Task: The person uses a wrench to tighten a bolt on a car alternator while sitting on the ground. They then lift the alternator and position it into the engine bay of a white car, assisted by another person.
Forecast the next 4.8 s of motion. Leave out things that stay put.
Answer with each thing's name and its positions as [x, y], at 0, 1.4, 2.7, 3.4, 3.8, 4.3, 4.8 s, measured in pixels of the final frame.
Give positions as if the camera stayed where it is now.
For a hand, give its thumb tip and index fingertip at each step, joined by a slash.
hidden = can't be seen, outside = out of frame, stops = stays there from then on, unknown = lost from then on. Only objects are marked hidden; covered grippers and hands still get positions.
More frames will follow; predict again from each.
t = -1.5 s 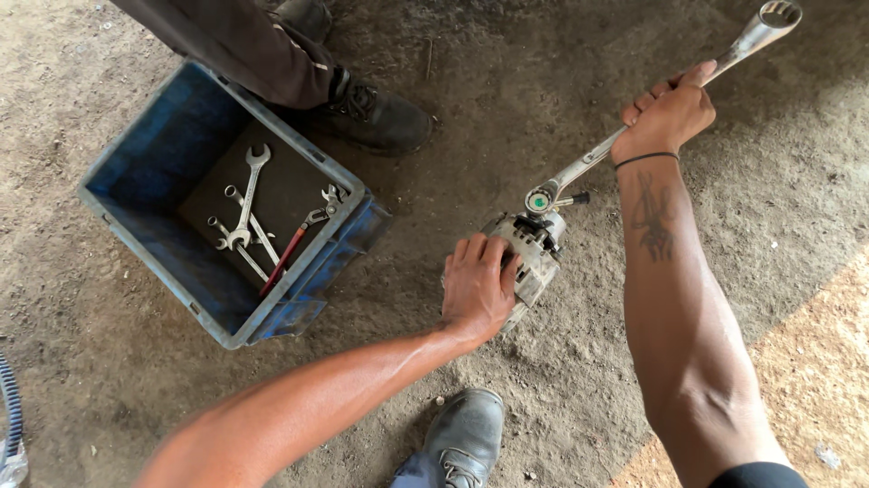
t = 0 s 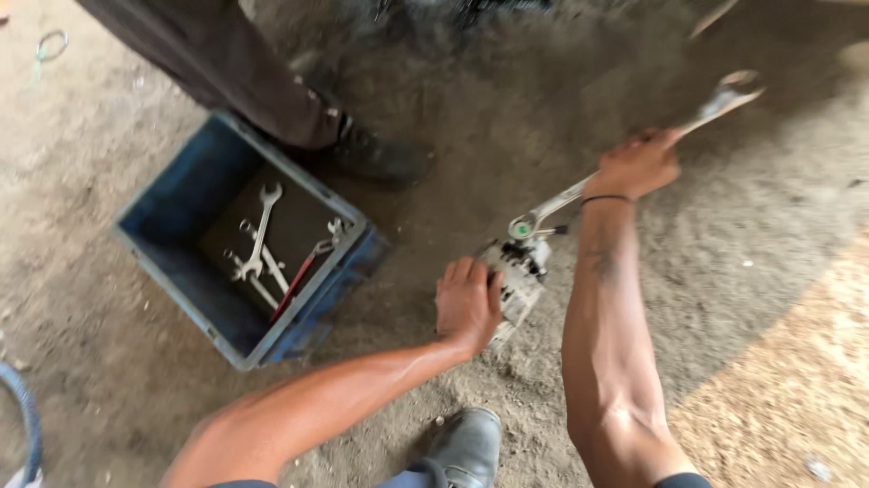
long silver ring wrench: [635, 160] [659, 157] [681, 164] [368, 218] [292, 228] stops
silver car alternator: [509, 282] [507, 287] [496, 267] [507, 291] [489, 275] [530, 289] [562, 339]
left hand: [503, 275]/[492, 277] [507, 283]/[493, 279] [493, 253]/[486, 270] [528, 283]/[518, 270] [483, 279]/[470, 266] [449, 305]/[441, 307] [486, 351]/[501, 362]
right hand: [692, 124]/[651, 136] [634, 165]/[638, 152] [642, 170]/[643, 167] [325, 219]/[310, 190] [562, 232]/[580, 207] [587, 232]/[564, 232] [670, 285]/[633, 284]

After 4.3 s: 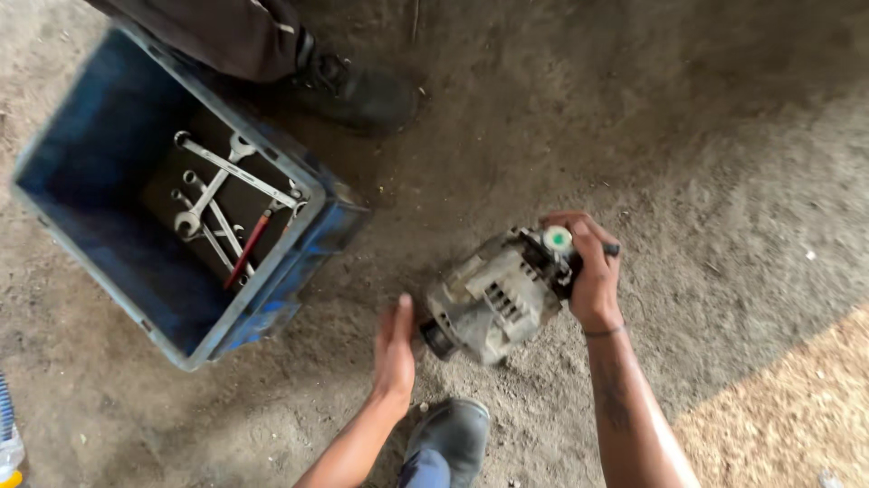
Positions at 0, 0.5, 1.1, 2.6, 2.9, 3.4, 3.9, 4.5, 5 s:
silver car alternator: [502, 294] [533, 350] hidden hidden hidden hidden hidden outside outside
left hand: [406, 303]/[398, 296] [448, 346]/[464, 354] outside [408, 164]/[442, 201] [422, 117]/[451, 174] unknown
right hand: [579, 234]/[550, 224] [672, 322]/[625, 307] unknown

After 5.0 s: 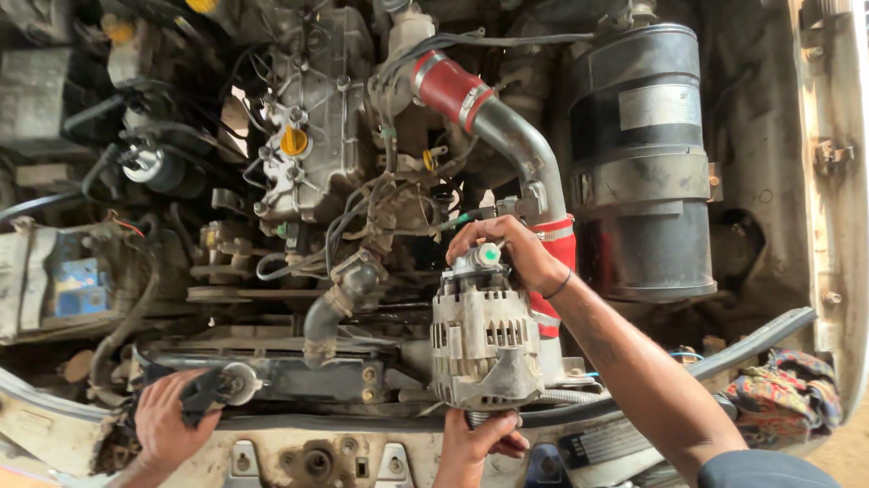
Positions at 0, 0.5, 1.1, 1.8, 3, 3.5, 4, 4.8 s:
silver car alternator: [486, 336] [496, 332] [481, 329] [445, 322] [407, 411] outside outside outside
left hand: [510, 422]/[508, 401] [519, 411]/[520, 396] [504, 406]/[509, 403] [470, 396]/[477, 399] outside outside outside outside
right hand: [490, 230]/[467, 259] [504, 208]/[478, 248] [508, 196]/[458, 241] [478, 203]/[454, 216] outside outside outside outside

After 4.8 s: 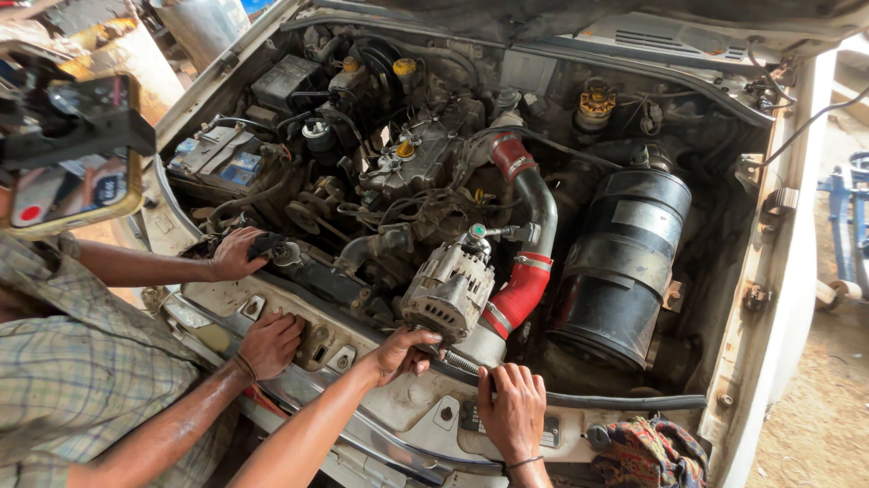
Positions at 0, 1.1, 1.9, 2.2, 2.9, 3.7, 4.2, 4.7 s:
silver car alternator: [449, 290] [457, 287] [460, 316] [449, 317] [460, 296] [456, 272] [476, 277] [463, 295]
left hand: [436, 335]/[439, 342] [437, 326]/[439, 334] [448, 339]/[452, 343] [434, 342]/[437, 345] [441, 324]/[441, 329] [440, 295]/[442, 301] [471, 248]/[467, 282] [443, 333]/[443, 346]
right hand: [482, 370]/[492, 382] [478, 349]/[481, 352] [539, 292]/[522, 286] [555, 283]/[532, 274] [537, 270]/[536, 266] [557, 416]/[595, 405] [597, 484]/[605, 475] outside/[630, 486]

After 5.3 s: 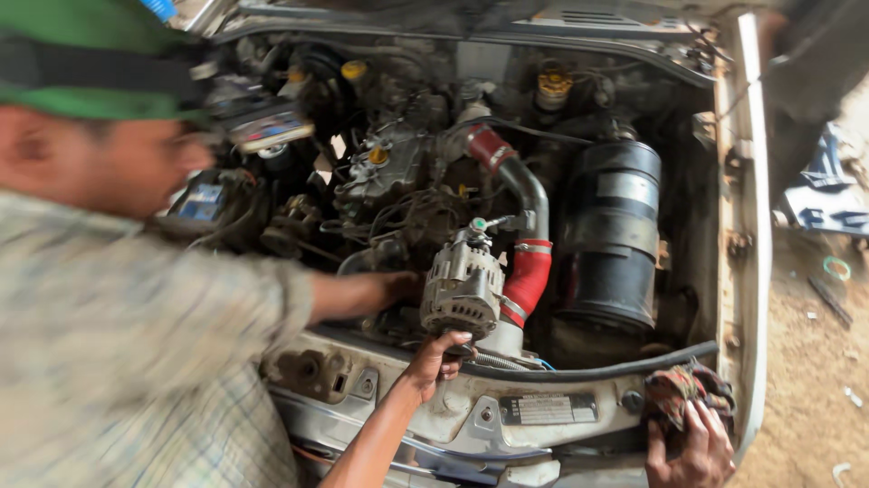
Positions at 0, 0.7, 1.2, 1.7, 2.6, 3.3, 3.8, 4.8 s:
silver car alternator: [463, 285] [457, 287] [475, 280] [505, 276] [465, 318] [483, 287] [487, 304] [468, 313]
left hand: [466, 337]/[469, 345] [462, 331]/[467, 337] [474, 322]/[479, 331] [505, 302]/[509, 293] [325, 351]/[349, 330] [449, 335]/[448, 329] [490, 349]/[494, 353] [320, 280]/[343, 268]
right hand: [653, 423]/[687, 405] [642, 396]/[670, 377] [645, 396]/[674, 376] [664, 413]/[697, 396] [596, 382]/[617, 372] [505, 233]/[502, 233] [508, 264]/[499, 260] [509, 286]/[501, 273]

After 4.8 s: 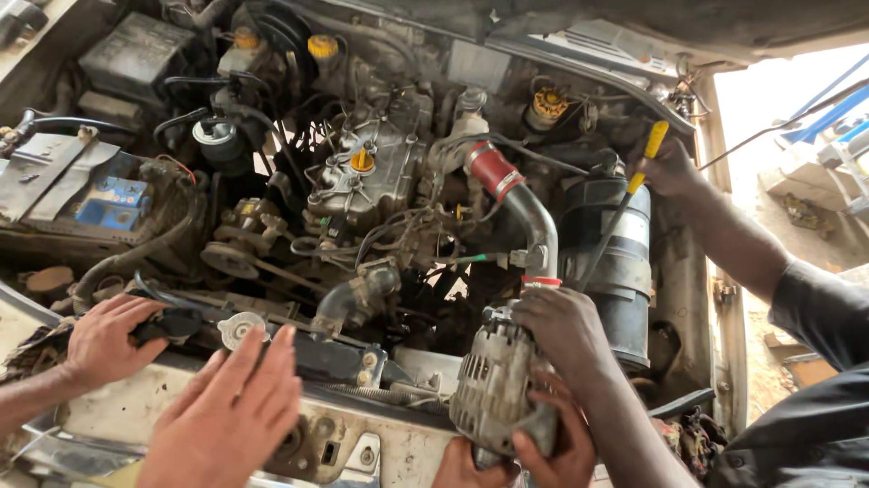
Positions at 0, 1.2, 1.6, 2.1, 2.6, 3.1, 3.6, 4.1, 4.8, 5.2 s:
silver car alternator: [501, 388] [490, 403] [440, 403] [404, 409] [402, 442] [431, 457] [465, 431] [462, 426] [471, 424] [470, 424]
left hand: [271, 375]/[306, 346] [147, 289]/[153, 256] [166, 299]/[171, 268] [171, 330]/[179, 300] [131, 324]/[144, 296] [141, 335]/[154, 310] [404, 439]/[407, 414] [470, 461]/[464, 427] [468, 454]/[468, 429] [494, 470]/[472, 427]
right hand: [531, 325]/[517, 306] [550, 367]/[537, 333] [514, 339]/[509, 333] [465, 307]/[458, 298] [473, 337]/[475, 329] [495, 396]/[487, 381] [487, 389]/[477, 384] [475, 383]/[467, 376] [480, 385]/[469, 371] [474, 392]/[458, 375]

